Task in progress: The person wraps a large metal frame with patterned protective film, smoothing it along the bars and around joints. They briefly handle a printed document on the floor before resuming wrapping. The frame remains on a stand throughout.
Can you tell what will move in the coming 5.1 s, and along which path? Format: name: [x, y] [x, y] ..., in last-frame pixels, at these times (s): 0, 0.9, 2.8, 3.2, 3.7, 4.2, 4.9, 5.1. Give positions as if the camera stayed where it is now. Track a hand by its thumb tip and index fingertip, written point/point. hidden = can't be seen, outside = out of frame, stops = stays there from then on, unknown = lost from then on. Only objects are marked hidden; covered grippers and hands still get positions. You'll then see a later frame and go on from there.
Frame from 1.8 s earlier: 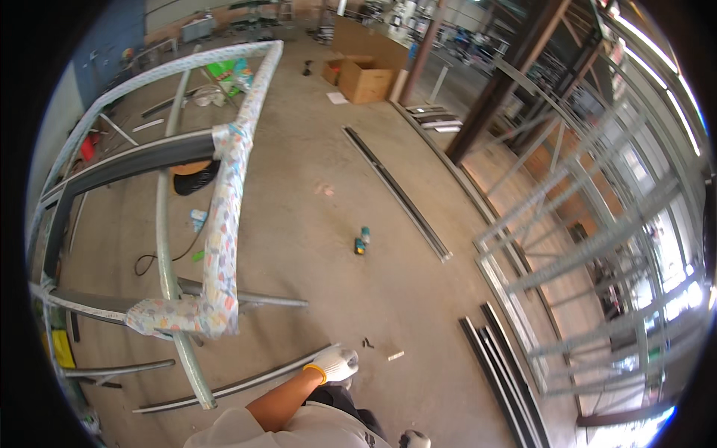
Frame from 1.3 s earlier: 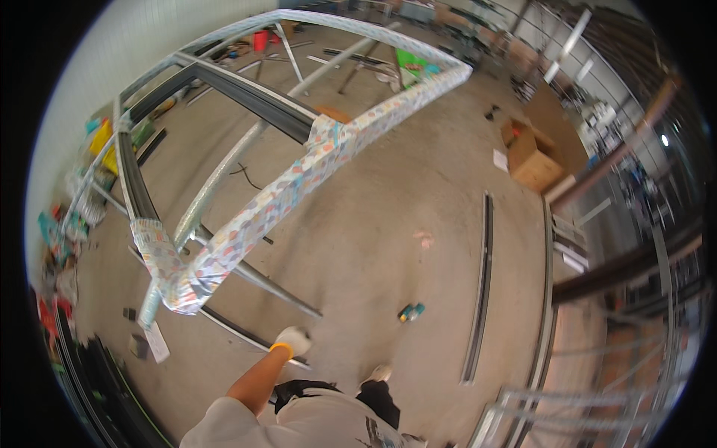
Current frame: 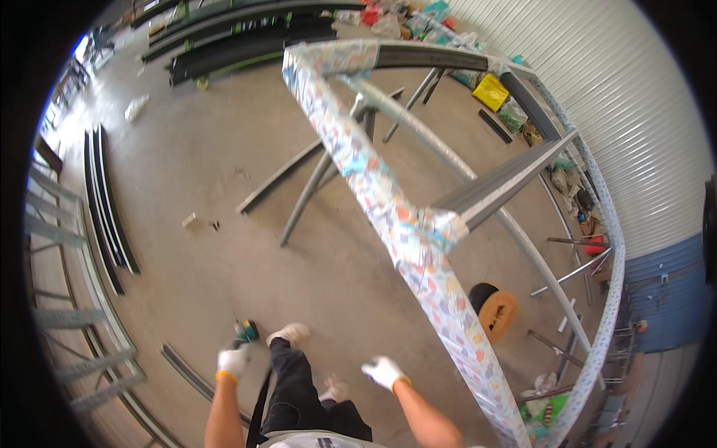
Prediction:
roll of patterned protective film: [442, 276] [442, 276] [156, 210] [169, 148] [198, 82] [274, 57] [311, 92] [314, 95]
left hand: [248, 347]/[250, 349] [316, 426]/[313, 428] [80, 218]/[90, 212] [116, 115]/[131, 111] [182, 37]/[186, 41] outside [341, 18]/[345, 26] [358, 16]/[361, 23]
right hand: [364, 366]/[371, 365] [445, 285]/[452, 293] [126, 166]/[122, 175] [146, 96]/[150, 105] [200, 42]/[203, 47] [288, 15]/[292, 18] [309, 45]/[321, 55] [302, 46]/[319, 61]

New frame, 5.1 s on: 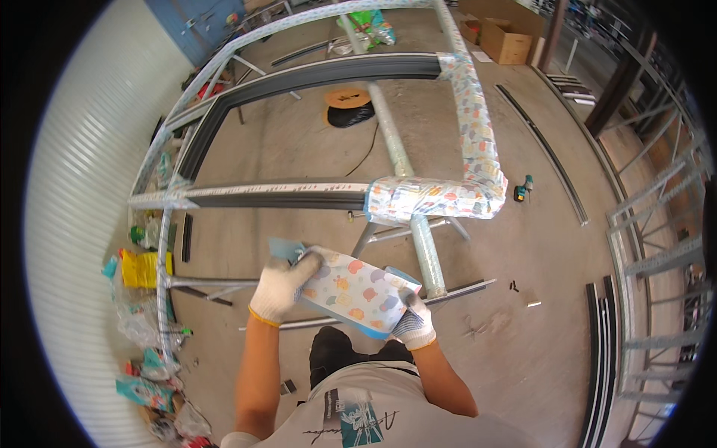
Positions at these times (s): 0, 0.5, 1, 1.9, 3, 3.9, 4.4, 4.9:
roll of patterned protective film: [379, 301] [386, 241] [378, 234] [368, 227] [379, 257] [370, 181] [351, 258] [324, 165]
left hand: [317, 260]/[316, 255] [395, 172]/[394, 171] [400, 196]/[402, 219] [379, 208]/[387, 225] [363, 209]/[393, 172] [375, 182]/[383, 182] [353, 184]/[371, 177] [311, 173]/[345, 159]
right hand: [406, 291]/[384, 276] [402, 246]/[399, 235] [400, 243]/[402, 235] [389, 171]/[394, 173] [389, 253]/[400, 253] [376, 209]/[376, 211] [361, 249]/[374, 246] [350, 231]/[366, 230]

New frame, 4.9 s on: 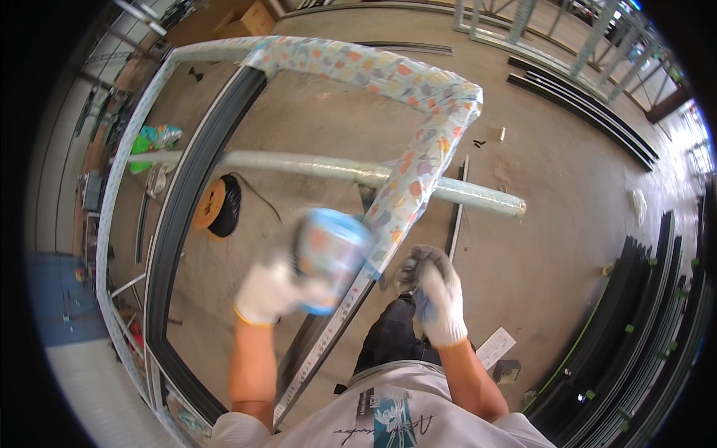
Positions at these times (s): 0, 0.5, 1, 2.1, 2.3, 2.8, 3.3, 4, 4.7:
roll of patterned protective film: [330, 260] [357, 304] [383, 346] [299, 359] [323, 376] [363, 368] [360, 331] [332, 401] [251, 370]
left hand: [338, 283]/[333, 228] [340, 255]/[332, 244] [363, 370]/[369, 319] [306, 348]/[294, 318] [294, 385]/[274, 373] [390, 370]/[374, 343] [364, 332]/[351, 323] [335, 402]/[327, 389] [326, 399]/[323, 388]
right hand: [423, 266]/[418, 248] [374, 254]/[362, 247] [403, 363]/[386, 307] [327, 344]/[275, 333] [354, 378]/[313, 356] [378, 386]/[343, 362] [309, 311]/[307, 311] [322, 401]/[298, 394] [257, 377]/[253, 366]

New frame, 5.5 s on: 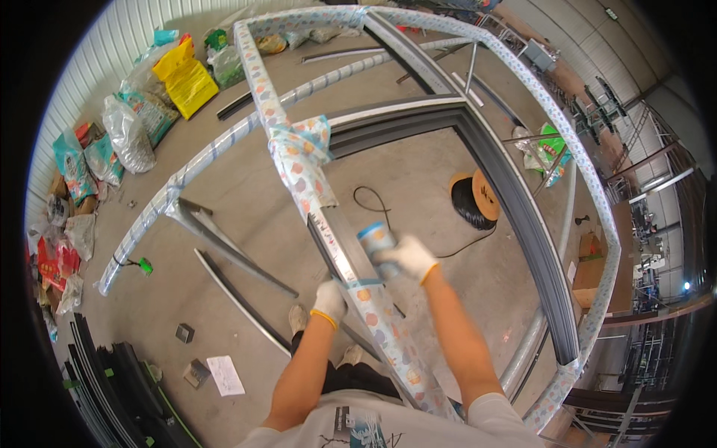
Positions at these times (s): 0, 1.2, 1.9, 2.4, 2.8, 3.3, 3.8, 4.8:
roll of patterned protective film: [380, 250] [287, 229] [357, 183] [247, 181] [291, 189] [331, 197] [371, 188] [304, 117]
left hand: [338, 278]/[344, 272] [286, 238]/[295, 229] [316, 215]/[323, 215] [243, 189]/[262, 187] [297, 205]/[305, 204] [301, 201]/[308, 203] [268, 167]/[275, 171] [303, 111]/[278, 119]
right hand: [380, 258]/[376, 244] [308, 240]/[325, 205] [353, 195]/[365, 184] [252, 189]/[266, 163] [349, 169]/[349, 172] [332, 191]/[334, 190] [387, 204]/[369, 193] [304, 136]/[326, 137]

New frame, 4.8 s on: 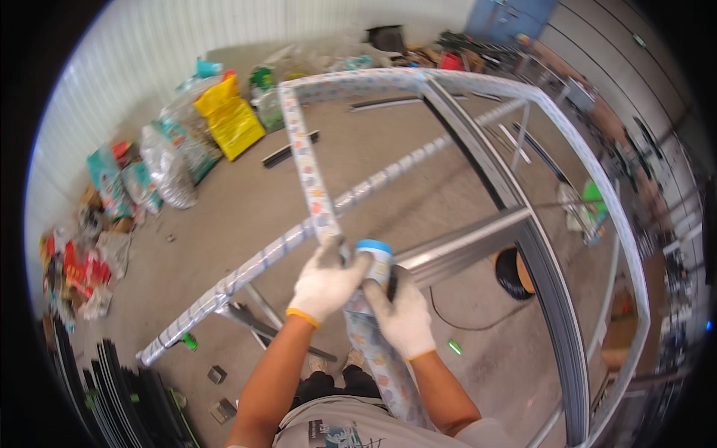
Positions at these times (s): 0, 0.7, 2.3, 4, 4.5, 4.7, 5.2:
left hand: [367, 254]/[337, 241] [266, 293]/[265, 281] [335, 368]/[323, 365] [398, 343]/[383, 342] [409, 347]/[398, 346] [414, 382]/[407, 385] [436, 427]/[446, 427]
right hand: [369, 285]/[389, 272] [346, 363]/[361, 343] [451, 299]/[456, 295] [456, 364]/[440, 378] [426, 357]/[412, 351] [412, 347]/[399, 339] [388, 358]/[376, 354]

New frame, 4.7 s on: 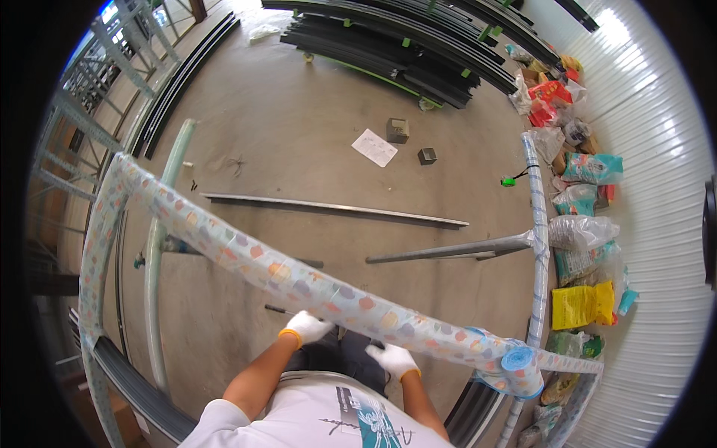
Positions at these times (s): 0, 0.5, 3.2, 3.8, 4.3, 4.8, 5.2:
left hand: [333, 321]/[329, 309] [259, 287]/[244, 290] unknown
right hand: [367, 347]/[376, 340] [372, 320]/[379, 312] [377, 191]/[379, 184] stops

